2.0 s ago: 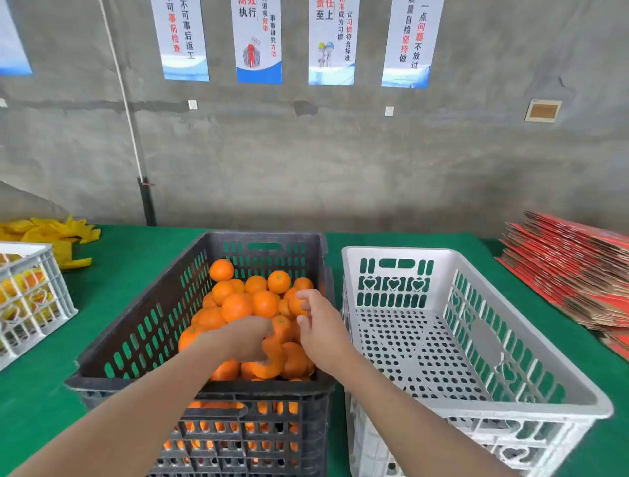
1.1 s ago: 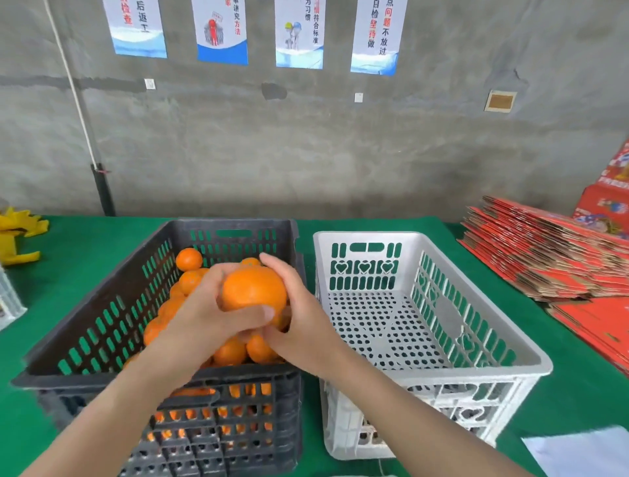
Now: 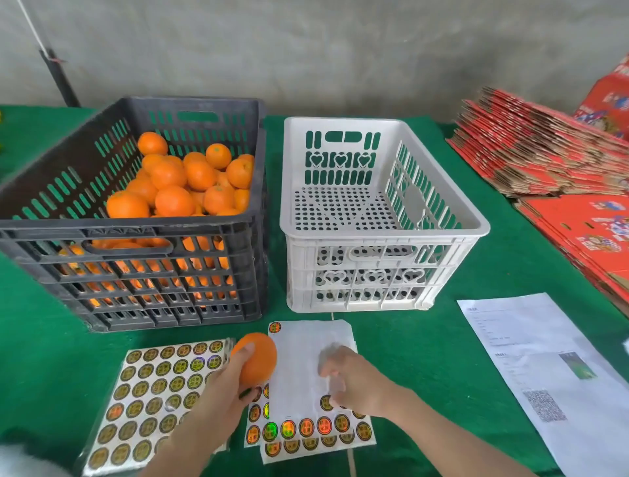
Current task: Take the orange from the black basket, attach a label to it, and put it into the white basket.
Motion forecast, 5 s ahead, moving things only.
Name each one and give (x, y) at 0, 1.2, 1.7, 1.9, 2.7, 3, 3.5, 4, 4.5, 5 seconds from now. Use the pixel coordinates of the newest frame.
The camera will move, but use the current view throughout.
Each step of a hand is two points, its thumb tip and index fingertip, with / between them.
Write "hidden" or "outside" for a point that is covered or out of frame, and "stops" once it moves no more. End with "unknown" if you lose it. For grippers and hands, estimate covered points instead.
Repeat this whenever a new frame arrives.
orange: (255, 359) (288, 362) (284, 376) (285, 350) (288, 303) (316, 170) (347, 266) (344, 262) stops
orange: (175, 203) (175, 203) (175, 203) (175, 203) (175, 203) (175, 203) (175, 203) (175, 177) (175, 150) (258, 196)
nearly empty label sheet: (307, 379) (320, 353) (301, 337) stops
round holographic sticker: hidden (324, 380) (327, 358) (298, 362) (303, 302) (326, 165) hidden hidden hidden hidden
left hand: (255, 346)/(243, 353) (291, 342)/(297, 345) (300, 386)/(284, 358) (285, 342)/(297, 334) (286, 287)/(297, 285) (221, 162)/(222, 161) (217, 201)/(226, 206) (225, 196)/(224, 198) (207, 192)/(209, 191) (238, 159)/(262, 166)
right hand: (337, 384)/(319, 369) (332, 377)/(329, 379) (329, 355)/(332, 362) (299, 354)/(306, 359) (275, 339)/(278, 267) (302, 193)/(308, 150) (337, 237)/(323, 219) unknown

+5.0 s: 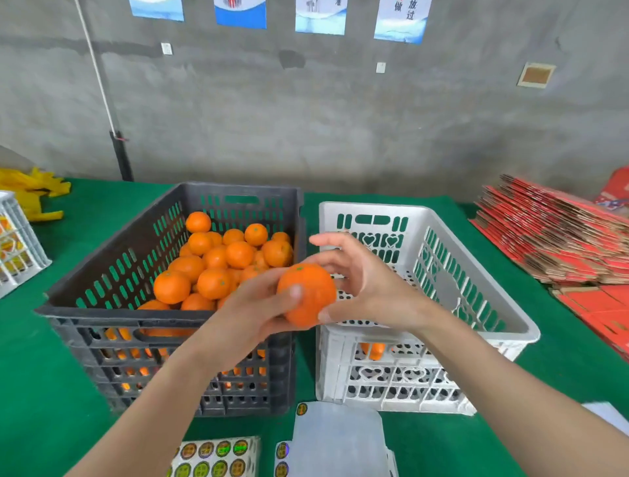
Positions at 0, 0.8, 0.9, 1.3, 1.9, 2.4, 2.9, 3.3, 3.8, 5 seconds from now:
orange: (307, 294) (298, 423) (299, 422) (296, 409) (294, 404) (298, 405) (305, 411) (298, 406) (318, 405) (390, 322)
nearly empty label sheet: (338, 443) (338, 443) (338, 443) (333, 469) outside outside outside outside (360, 475) (360, 475)
round holographic sticker: (302, 409) hidden hidden hidden (319, 420) (322, 423) (327, 433) (342, 430) (337, 415) (405, 327)
left hand: (310, 282)/(320, 274) (310, 408)/(292, 416) (311, 406)/(294, 415) (295, 391)/(301, 396) (285, 386)/(308, 388) (289, 386)/(314, 394) (296, 390)/(321, 400) (296, 391)/(299, 385) (328, 427)/(323, 386) (345, 296)/(349, 301)
right hand: (317, 320)/(307, 246) outside/(336, 460) outside/(340, 468) (330, 407)/(325, 404) (331, 409)/(328, 400) (331, 420)/(325, 415) (339, 429)/(332, 436) (349, 431)/(345, 437) (339, 410)/(345, 419) (363, 349)/(381, 284)

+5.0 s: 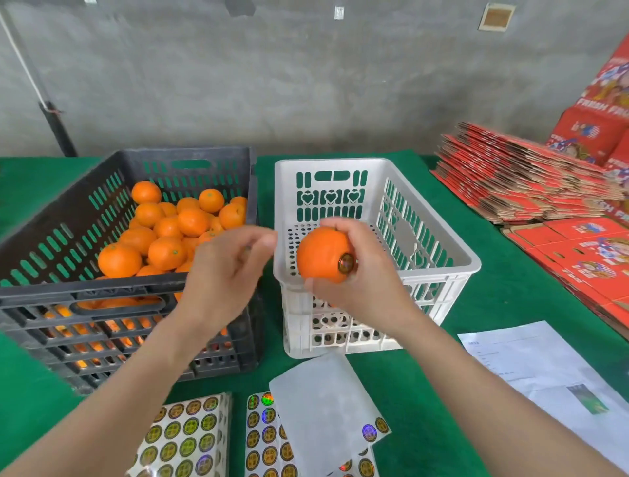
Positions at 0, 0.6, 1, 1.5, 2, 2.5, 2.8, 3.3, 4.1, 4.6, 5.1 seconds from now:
orange: (325, 256) (385, 309) (374, 307) stops
orange: (167, 253) (167, 253) (169, 255) (171, 257) (184, 215) (279, 347) (289, 395) (309, 362) (294, 358) stops
nearly empty label sheet: (326, 411) (326, 411) (326, 411) (326, 411) (326, 411) (326, 411) (328, 414) (311, 421) (285, 419) (279, 412) (281, 418)
round holographic sticker: (370, 432) (370, 432) (370, 432) (370, 432) (370, 432) (370, 432) (373, 424) (360, 431) (334, 425) (328, 420) (331, 423)
left hand: (277, 235)/(285, 242) (241, 235)/(240, 242) (167, 231)/(169, 227) (138, 241)/(135, 237) (179, 246)/(166, 184) (302, 365)/(277, 329) (310, 400)/(293, 388) (333, 376)/(325, 363) (318, 358)/(302, 361) (309, 350)/(295, 356) (308, 355)/(297, 357)
right hand: (301, 285)/(316, 221) (383, 273)/(373, 264) (235, 193)/(232, 181) (178, 267)/(158, 247) (174, 186)/(186, 216) (322, 355)/(338, 369) (337, 377)/(360, 382) (320, 378)/(317, 371) (331, 424)/(323, 409) (327, 425)/(313, 406) (329, 424)/(318, 411)

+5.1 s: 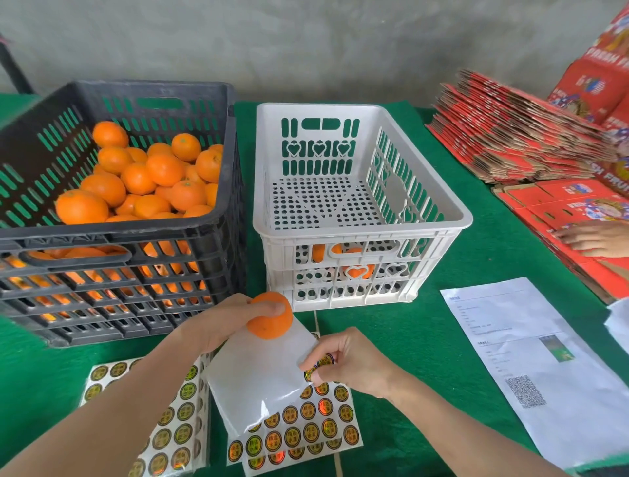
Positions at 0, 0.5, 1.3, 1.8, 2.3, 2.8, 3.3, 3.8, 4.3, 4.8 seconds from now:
orange: (268, 315) (266, 316) (272, 319) (278, 321) (289, 351) (279, 312) (287, 316) (293, 267) (352, 204) (320, 205)
nearly empty label sheet: (260, 371) (263, 368) (266, 368) (266, 367) (316, 376) (329, 358) stops
round holographic sticker: (311, 375) (318, 366) (326, 369) (327, 374) (340, 346) (318, 319) (301, 318) (318, 281) hidden hidden
left hand: (287, 310)/(277, 313) (276, 302)/(276, 311) (281, 298)/(277, 308) (287, 302)/(286, 315) (303, 362)/(296, 326) (288, 322)/(291, 285) (291, 304)/(298, 292) (308, 260)/(298, 246) (185, 189)/(174, 193) (161, 186)/(164, 171)
right hand: (308, 375)/(297, 364) (313, 371)/(306, 362) (320, 361)/(316, 359) (319, 373)/(317, 364) (336, 347)/(337, 342) (314, 314)/(314, 308) (299, 310)/(302, 293) (265, 298)/(285, 234) (361, 220)/(354, 212) (283, 133)/(284, 118)

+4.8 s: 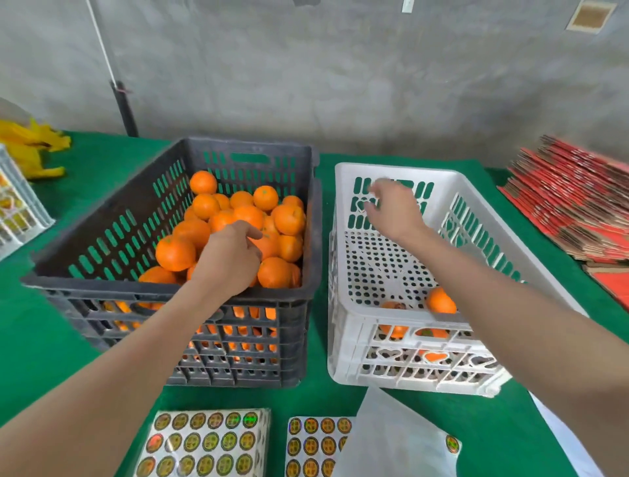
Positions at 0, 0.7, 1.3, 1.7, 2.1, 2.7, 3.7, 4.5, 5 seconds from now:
orange: (289, 218) (274, 219) (355, 288) (431, 394) (356, 411) (413, 421) (394, 420) (402, 424) (397, 410)
nearly empty label sheet: (400, 440) (400, 440) (400, 440) (400, 440) (400, 440) (385, 454) (351, 471) outside outside
round holographic sticker: (452, 444) (452, 444) (452, 444) (452, 444) (452, 444) hidden (447, 469) (442, 423) (419, 426)
left hand: (255, 246)/(258, 231) (265, 249)/(263, 237) (279, 236)/(290, 230) (452, 414)/(432, 357) (380, 416)/(350, 392) (432, 437)/(412, 401) (418, 437)/(394, 381) (424, 448)/(400, 394) (399, 400)/(401, 383)
right hand: (370, 201)/(371, 186) (279, 228)/(274, 208) (348, 326)/(355, 252) (413, 431)/(432, 369) (456, 423)/(467, 444) (426, 435)/(437, 416) (444, 464)/(445, 458) (445, 427)/(452, 421) (422, 424)/(428, 422)

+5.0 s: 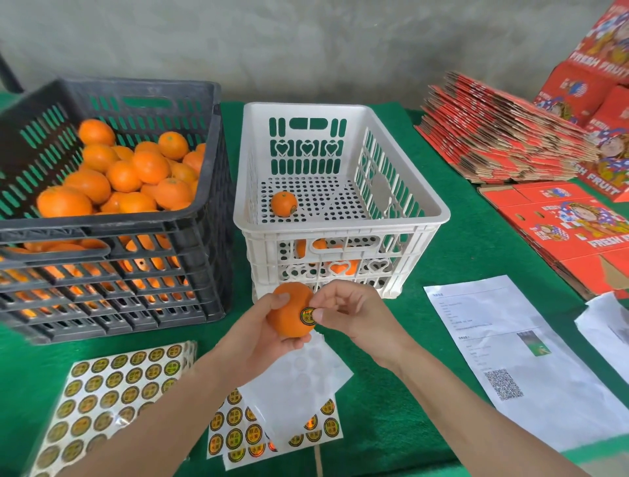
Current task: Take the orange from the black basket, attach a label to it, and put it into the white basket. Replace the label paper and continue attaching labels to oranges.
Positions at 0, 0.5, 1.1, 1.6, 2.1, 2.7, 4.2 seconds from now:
orange: (291, 309) (288, 310) (311, 175) (330, 222) (316, 177) stops
nearly empty label sheet: (293, 387) (293, 387) (293, 387) (293, 387) (293, 387) (316, 349) (472, 352)
full label sheet: (241, 423) (241, 423) (241, 423) (241, 423) (241, 423) (241, 423) (261, 388)
round holographic sticker: (308, 316) (306, 317) (321, 169) hidden hidden hidden hidden
left hand: (291, 299)/(304, 293) (288, 301)/(300, 290) (201, 162)/(191, 168) (202, 166)/(187, 178) (206, 171)/(183, 198) (246, 335)/(253, 318) (258, 357)/(259, 305)
right hand: (310, 314)/(309, 308) (299, 312)/(315, 270) (305, 204)/(310, 163) (324, 216)/(321, 201) (269, 315)/(284, 315) (347, 334)/(340, 295) (265, 353)/(269, 330)

